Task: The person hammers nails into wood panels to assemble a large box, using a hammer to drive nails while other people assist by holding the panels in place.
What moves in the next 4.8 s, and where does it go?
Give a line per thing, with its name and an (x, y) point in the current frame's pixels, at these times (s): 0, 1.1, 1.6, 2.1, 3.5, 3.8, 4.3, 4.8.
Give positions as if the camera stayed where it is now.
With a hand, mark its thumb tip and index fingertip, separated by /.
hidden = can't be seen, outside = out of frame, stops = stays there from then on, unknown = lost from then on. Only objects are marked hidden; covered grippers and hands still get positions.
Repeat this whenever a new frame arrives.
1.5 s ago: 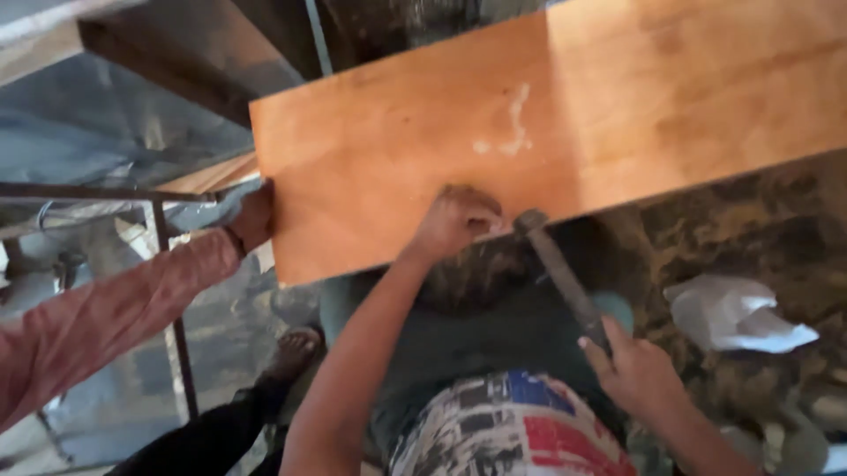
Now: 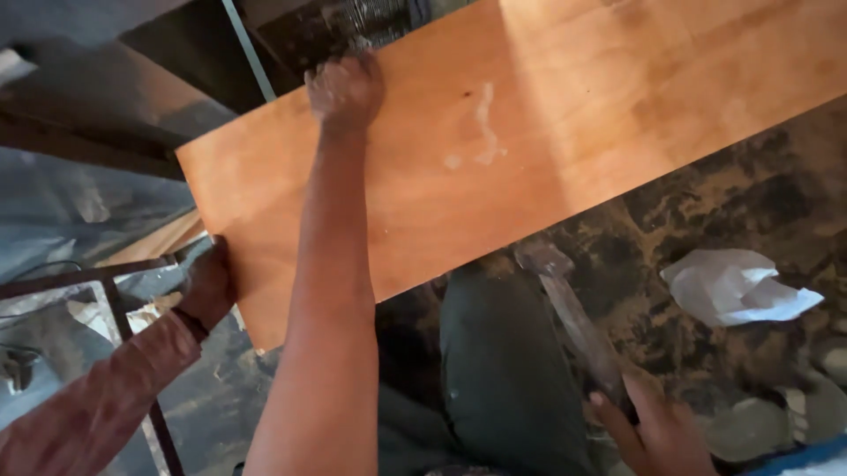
metal-headed hammer: (577, 324) (566, 287) (677, 324) (718, 367) (589, 354) stops
left hand: (369, 49)/(355, 68) (359, 56)/(348, 76) (365, 54)/(354, 75) (365, 55)/(353, 74) (375, 50)/(358, 73) (377, 53)/(360, 65) (385, 70)/(371, 51) (521, 295)/(515, 262)
right hand: (619, 409)/(602, 380) (578, 366)/(604, 345) (621, 388)/(628, 367) (588, 363)/(606, 366) (633, 358)/(636, 361) (755, 283)/(755, 272) (705, 297)/(714, 293) (740, 295)/(746, 296)

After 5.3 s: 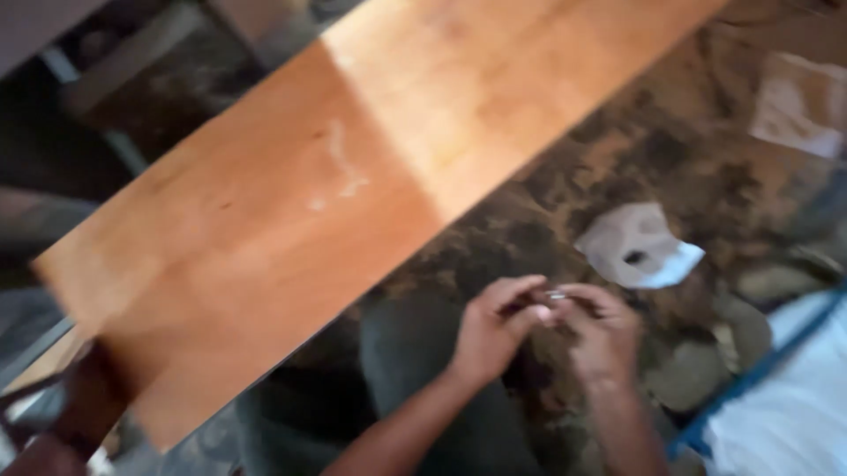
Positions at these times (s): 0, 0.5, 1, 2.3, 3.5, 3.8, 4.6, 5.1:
metal-headed hammer: (521, 339) (521, 339) (521, 339) (540, 253) (553, 257) (681, 308) (719, 248) (702, 235)
small nail: (556, 296) (534, 313) (429, 202) (487, 181) (500, 199) (500, 199) hidden hidden
left hand: (544, 315)/(540, 287) (535, 319)/(536, 310) (429, 205)/(428, 188) (484, 185)/(494, 159) (483, 218)/(461, 156) (486, 220)/(462, 157) (486, 220)/(458, 157) (483, 224)/(457, 162)
right hand: (568, 305)/(571, 292) (540, 322)/(540, 307) (655, 268)/(664, 265) (566, 326)/(582, 280) (572, 325)/(591, 289) (592, 340)/(602, 320) (624, 326)/(636, 311) (613, 317)/(632, 294)

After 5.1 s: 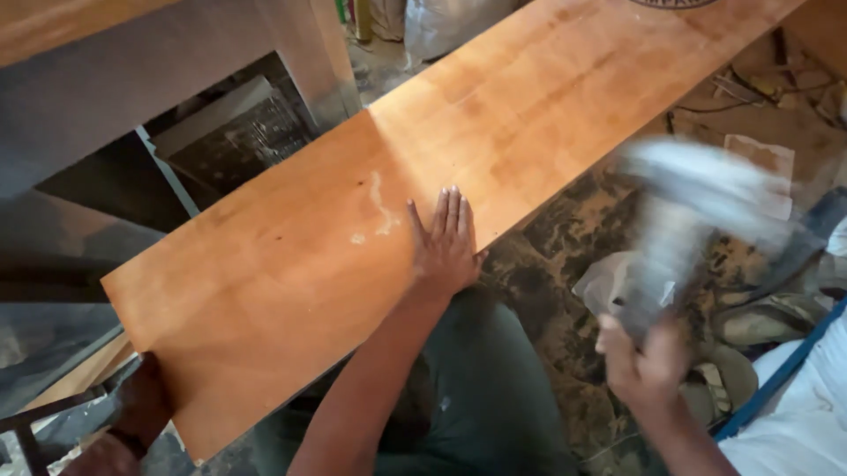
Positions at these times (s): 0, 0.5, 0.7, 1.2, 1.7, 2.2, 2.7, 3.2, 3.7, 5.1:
metal-headed hammer: (666, 251) (626, 284) (775, 313) outside outside outside outside (685, 250) (668, 238) (643, 219)
left hand: (485, 253)/(461, 200) (481, 250)/(460, 193) (478, 254)/(459, 194) (564, 284)/(576, 245) (635, 303)/(631, 297) (647, 295)/(648, 291) (588, 208)/(605, 203) (594, 164)/(604, 154) (599, 163)/(607, 146) (578, 189)/(568, 132)
right hand: (602, 327)/(616, 307) (610, 345)/(618, 335) (728, 383)/(718, 358) outside (829, 373)/(811, 352) (831, 279)/(824, 266) (804, 317)/(800, 305) (675, 305)/(671, 312) (671, 296)/(686, 286) (652, 274)/(665, 272)

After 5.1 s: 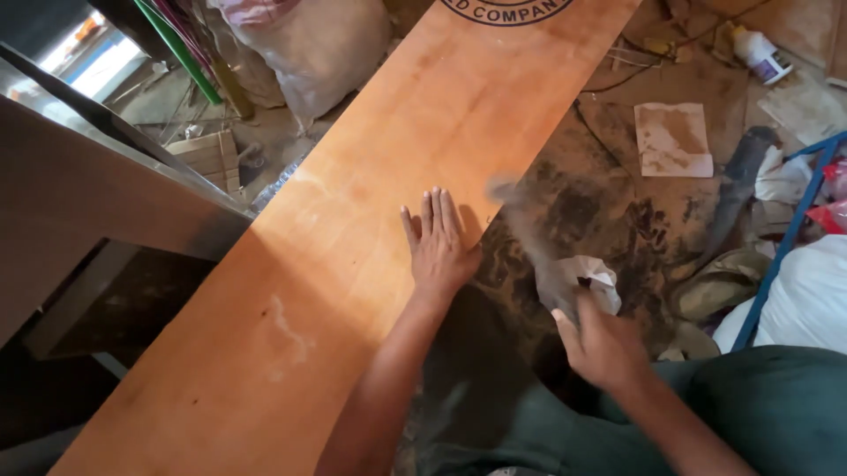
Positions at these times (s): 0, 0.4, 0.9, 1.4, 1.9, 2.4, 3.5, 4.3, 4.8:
metal-headed hammer: (543, 258) (681, 241) (661, 246) (733, 309) (621, 284) (689, 214) (752, 229) (735, 235) (670, 201)
left hand: (475, 239)/(441, 189) (477, 245)/(437, 194) (472, 248)/(433, 199) (472, 245)/(430, 195) (473, 242)/(428, 191) (552, 295)/(560, 274) (556, 291)/(560, 290) (564, 275)/(574, 274) (541, 126)/(548, 113)
right hand: (564, 319)/(580, 307) (595, 313)/(606, 293) (592, 327)/(601, 316) (588, 323)/(592, 308) (567, 317)/(577, 307) (678, 294)/(688, 303) (740, 281)/(719, 286) (724, 278)/(705, 286) (668, 268)/(667, 255)

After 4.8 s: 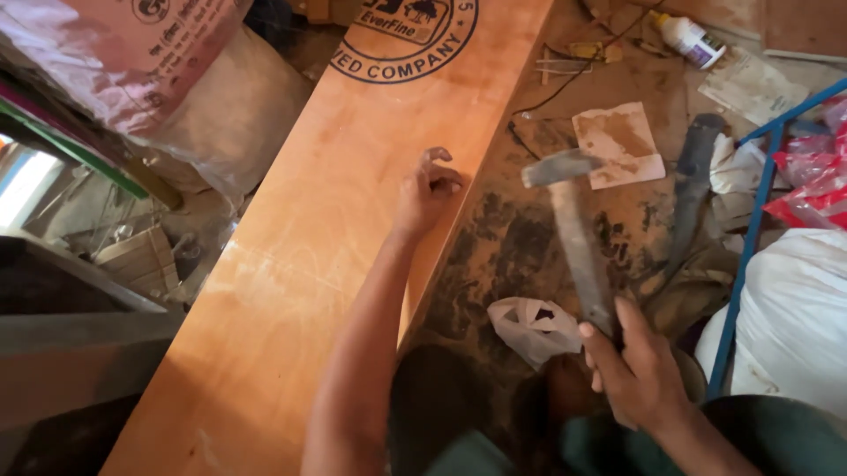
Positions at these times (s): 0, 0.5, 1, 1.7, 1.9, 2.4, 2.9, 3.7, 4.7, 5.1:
metal-headed hammer: (584, 258) (512, 237) (514, 230) (532, 250) (490, 229) (513, 234) (373, 249) (401, 292) (529, 231) (526, 241)
left hand: (452, 182)/(454, 170) (455, 185)/(446, 157) (464, 225)/(423, 175) (462, 221)/(421, 173) (460, 222)/(419, 173) (457, 222)/(417, 172) (450, 228)/(432, 181) (456, 226)/(432, 180) stops
right hand: (590, 335)/(590, 318) (526, 289)/(546, 256) (535, 282)/(554, 257) (530, 260)/(513, 259) (492, 235)/(483, 239) (508, 230)/(495, 233) (412, 301)/(409, 295) (421, 338)/(407, 332) (527, 290)/(547, 286) (522, 290)/(543, 270)

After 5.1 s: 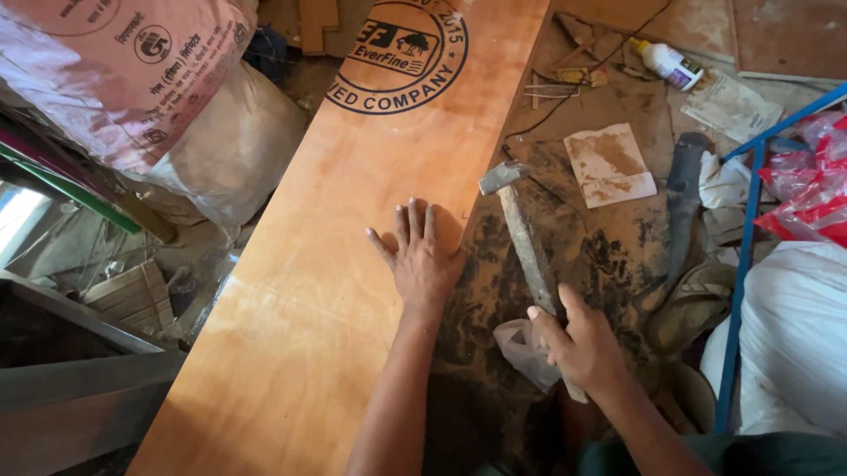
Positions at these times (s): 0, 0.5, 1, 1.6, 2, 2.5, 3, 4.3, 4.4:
metal-headed hammer: (532, 260) (521, 268) (603, 216) (561, 210) (716, 222) (674, 240) (660, 231) (673, 143) (665, 132)
small white plastic bag of nails: (528, 352) (528, 352) (528, 352) (528, 352) (528, 352) (528, 352) (528, 352) (566, 288) (562, 258)
left hand: (461, 254)/(428, 207) (458, 253)/(427, 205) (461, 252)/(421, 205) (467, 242)/(414, 202) (467, 246)/(414, 204) (464, 246)/(413, 204) (464, 249)/(410, 204) (587, 295)/(583, 277) (598, 268)/(595, 253)
right hand: (532, 311)/(550, 289) (526, 315)/(541, 296) (554, 300)/(569, 287) (563, 294)/(574, 272) (580, 290)/(592, 270) (566, 289)/(578, 264) (565, 287)/(580, 265) (667, 191)/(650, 192) (657, 174)/(641, 176)

